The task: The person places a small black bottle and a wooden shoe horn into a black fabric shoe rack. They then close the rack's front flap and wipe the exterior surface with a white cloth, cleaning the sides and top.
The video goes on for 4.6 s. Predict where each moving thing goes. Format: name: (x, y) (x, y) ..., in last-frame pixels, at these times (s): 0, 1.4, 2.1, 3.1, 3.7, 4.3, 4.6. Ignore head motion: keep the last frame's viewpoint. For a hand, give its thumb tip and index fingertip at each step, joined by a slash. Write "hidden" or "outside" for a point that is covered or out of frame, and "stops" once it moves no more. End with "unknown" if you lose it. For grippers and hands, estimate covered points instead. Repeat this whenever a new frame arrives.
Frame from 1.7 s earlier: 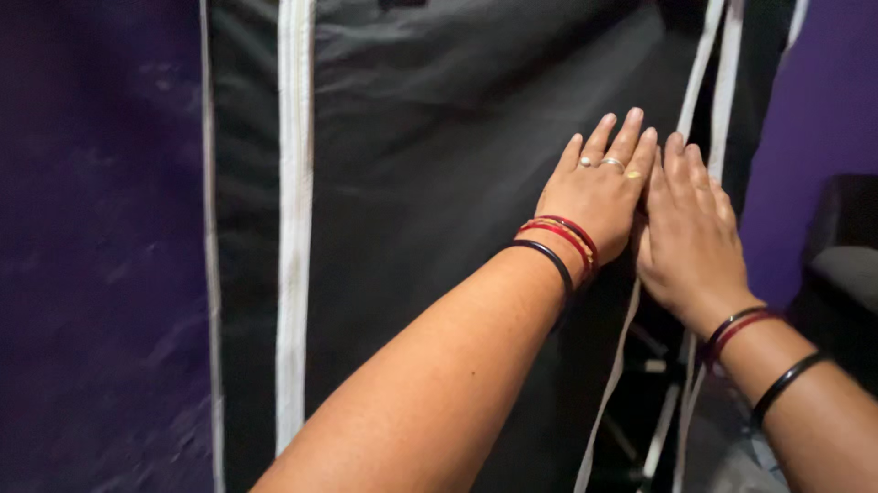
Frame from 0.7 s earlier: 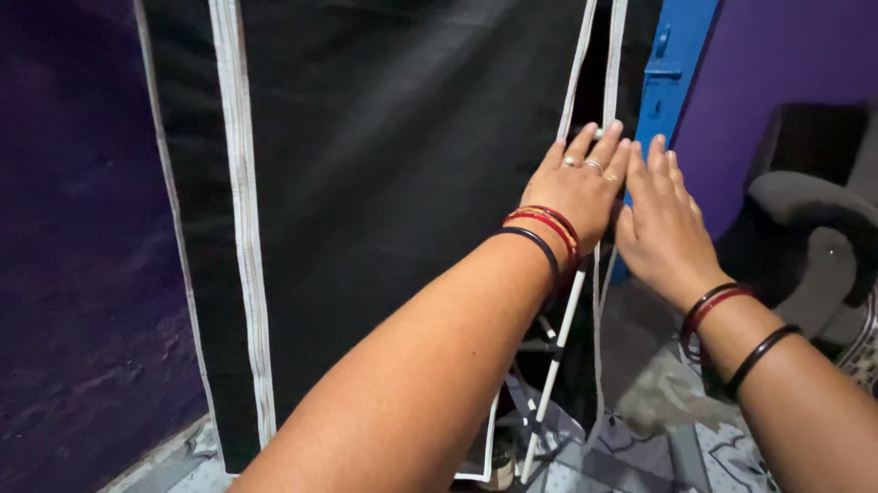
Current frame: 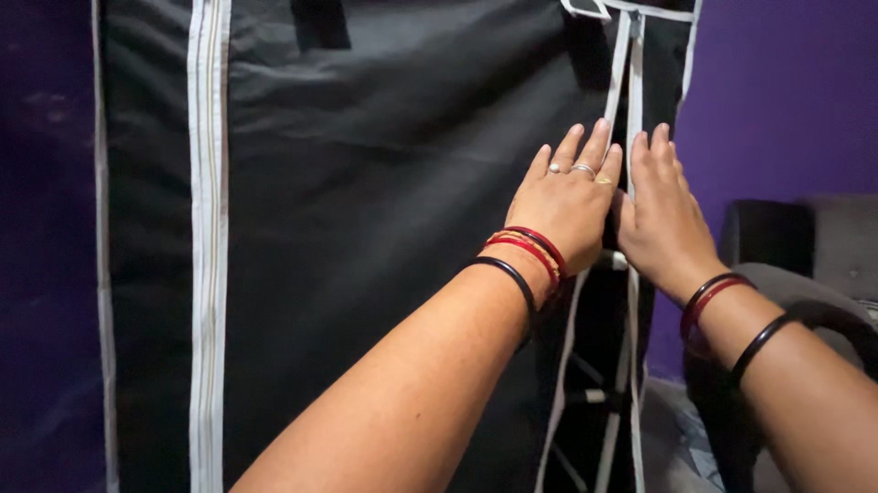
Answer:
black zippered shoe rack flap: (398, 274) (401, 201) (411, 206) (403, 264) (400, 314) (383, 375) (383, 402)
left hand: (598, 203)/(615, 144) (616, 96)/(637, 30) (615, 117)/(634, 45) (602, 302)/(603, 245) (601, 395)/(601, 341) (579, 489)/(581, 435) outside/(570, 476)
right hand: (624, 195)/(641, 135) (645, 93)/(642, 35) (632, 113)/(628, 53) (600, 331)/(595, 267) (606, 426)/(592, 374) outside/(565, 476) outside

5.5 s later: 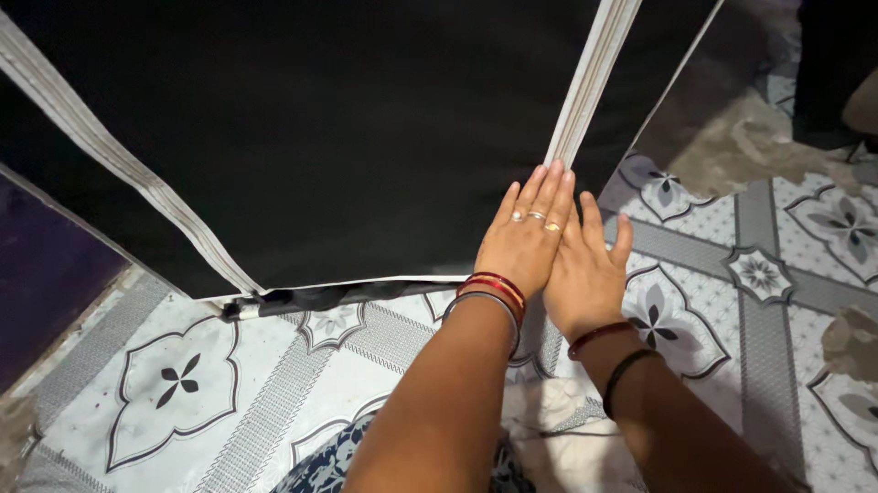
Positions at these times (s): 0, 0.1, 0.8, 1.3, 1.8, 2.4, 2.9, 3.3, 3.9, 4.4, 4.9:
white cloth: (551, 418) (551, 418) (551, 418) (551, 418) (551, 418) (557, 455) (561, 306) (574, 297) (657, 232) hidden hidden
black zippered shoe rack flap: (329, 89) (334, 108) (335, 146) (334, 136) hidden hidden hidden hidden hidden hidden hidden
left hand: (552, 225)/(567, 171) (547, 240)/(561, 188) (533, 284)/(542, 246) (533, 292)/(539, 260) (533, 299)/(537, 269) (545, 324)/(546, 285) (545, 320)/(534, 266) (538, 240)/(535, 215) (535, 161)/(531, 135) outside unknown
right hand: (546, 250)/(550, 202) (543, 260)/(545, 215) (516, 297)/(524, 264) (523, 310)/(527, 285) (529, 316)/(534, 282) (542, 369)/(548, 360) (602, 283)/(599, 278) (626, 256)/(614, 242) (588, 184)/(584, 131) (562, 76)/(579, 29) unknown

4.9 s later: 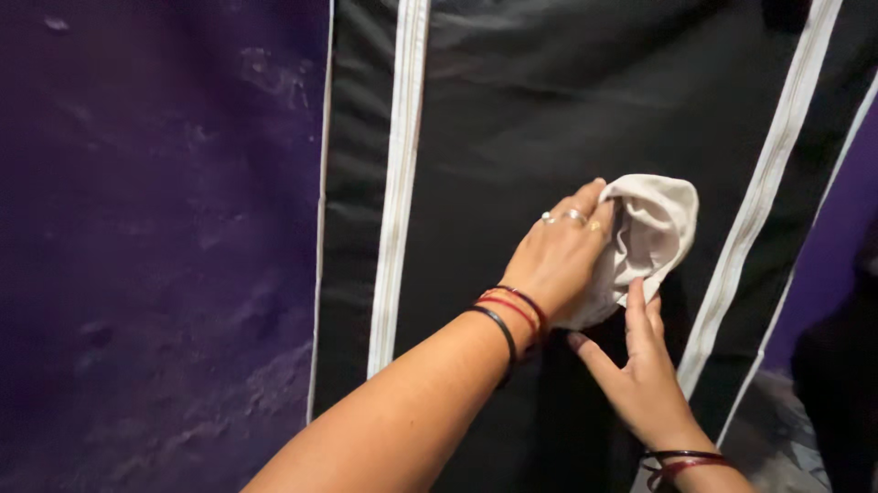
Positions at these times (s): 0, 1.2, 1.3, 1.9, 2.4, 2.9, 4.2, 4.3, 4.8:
white cloth: (638, 240) (666, 157) (634, 100) (562, 36) outside (353, 59) (338, 166) (344, 207) (409, 215)
left hand: (594, 238)/(607, 205) (465, 161)/(496, 88) (457, 144)/(494, 74) (422, 121)/(459, 39) (410, 92)/outside (360, 112)/(370, 15) (355, 224)/(361, 177) (354, 259)/(362, 216) (426, 292)/(446, 234)
right hand: (577, 343)/(641, 277) (661, 154)/(705, 127) (609, 131)/(643, 98) (584, 136)/(596, 114) (579, 33)/(611, 39) (390, 153)/(379, 119) (379, 255)/(373, 223) (379, 288)/(373, 258) (475, 295)/(472, 263)

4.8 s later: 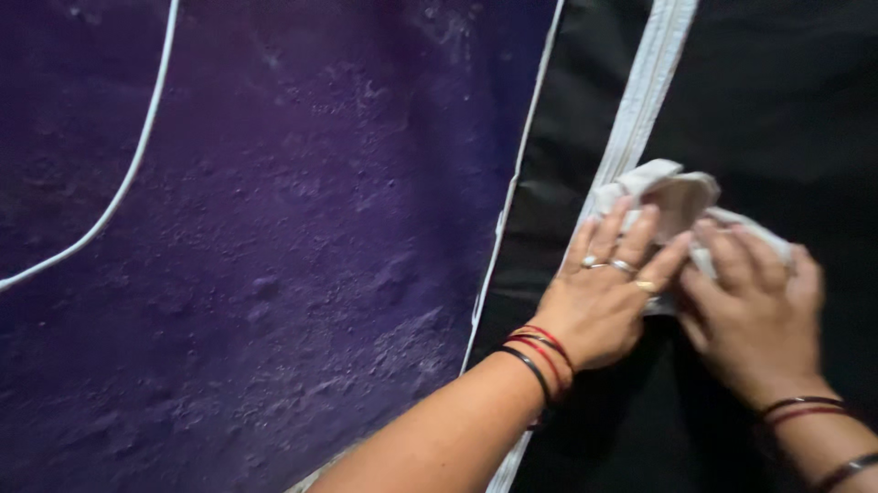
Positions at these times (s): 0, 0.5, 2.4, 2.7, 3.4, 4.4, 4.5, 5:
white cloth: (679, 212) outside hidden hidden (767, 290) (632, 363) (642, 373) (860, 469)
left hand: (639, 301)/(690, 235) (725, 285)/(792, 203) (707, 200)/(779, 98) (717, 212)/(770, 119) (692, 336)/(763, 291) (611, 394)/(607, 343) (611, 400)/(637, 365) outside/(862, 476)
right hand: (687, 309)/(691, 269) (839, 285)/outside unknown

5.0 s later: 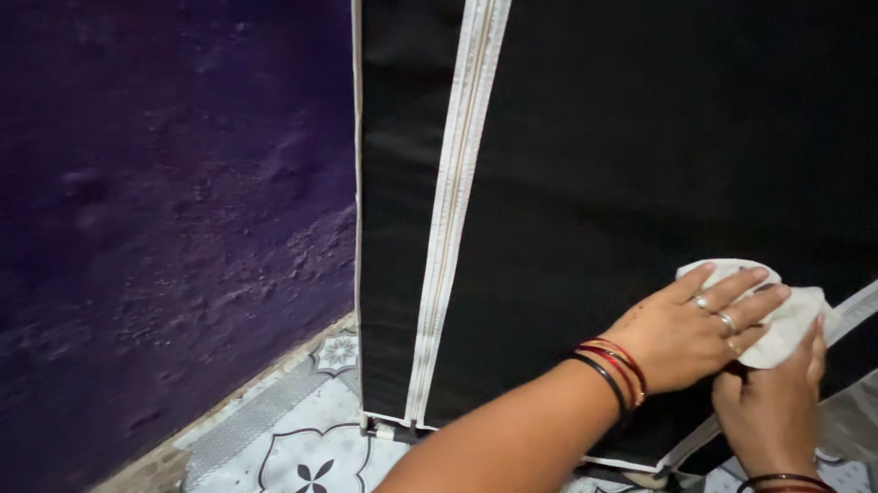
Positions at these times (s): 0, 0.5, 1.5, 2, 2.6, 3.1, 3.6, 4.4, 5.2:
white cloth: (766, 312) (541, 295) (650, 352) (480, 336) (691, 384) (464, 368) (623, 408) (456, 396) (505, 416)
left hand: (734, 347)/(767, 319) (490, 325)/(521, 295) (612, 391)/(631, 355) (454, 381)/(465, 349) (661, 436)/(669, 412) (436, 405)/(450, 378) (592, 448)/(607, 420) (432, 423)/(433, 414) (474, 434)/(472, 420)
right hand: (723, 360)/(738, 317) (517, 349)/(520, 300) (609, 407)/(622, 358) (470, 393)/(476, 358) (655, 424)/(676, 392) (455, 419)/(466, 384) (612, 447)/(623, 427) (436, 437)/(445, 407) (491, 458)/(501, 444)

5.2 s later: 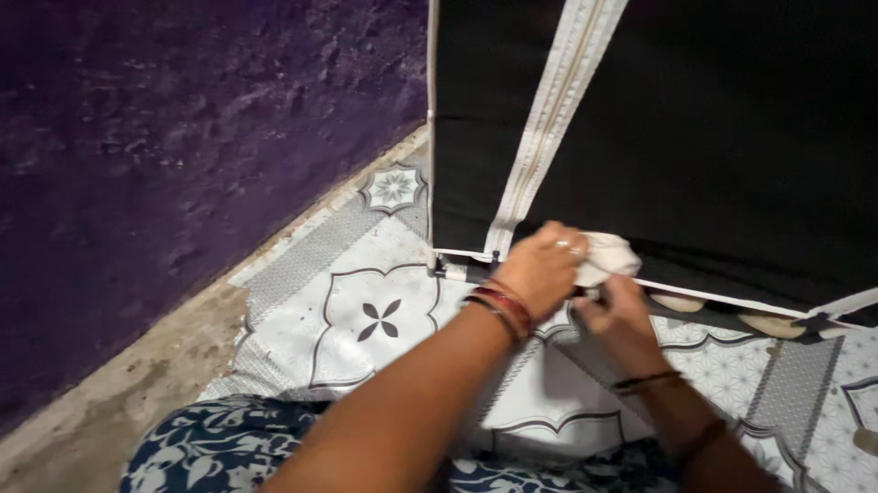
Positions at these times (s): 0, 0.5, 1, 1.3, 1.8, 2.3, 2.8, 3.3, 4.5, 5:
white cloth: (602, 259) (595, 96) (493, 298) (476, 329) (529, 216) outside (383, 105) outside (433, 74) outside
left hand: (566, 278)/(563, 262) (535, 80)/(556, 39) (472, 233)/(490, 171) (473, 266)/(488, 217) (437, 203)/(448, 162) (397, 134)/(396, 79) (345, 131)/(395, 96) (346, 129)/(391, 112) (339, 138)/(373, 128) (341, 140)/(382, 130)
right hand: (580, 304)/(593, 289) (608, 144)/(632, 95) (491, 256)/(482, 213) (489, 330)/(472, 296) (580, 197)/(573, 151) outside (421, 153)/(387, 123) outside (413, 148)/(429, 118) outside

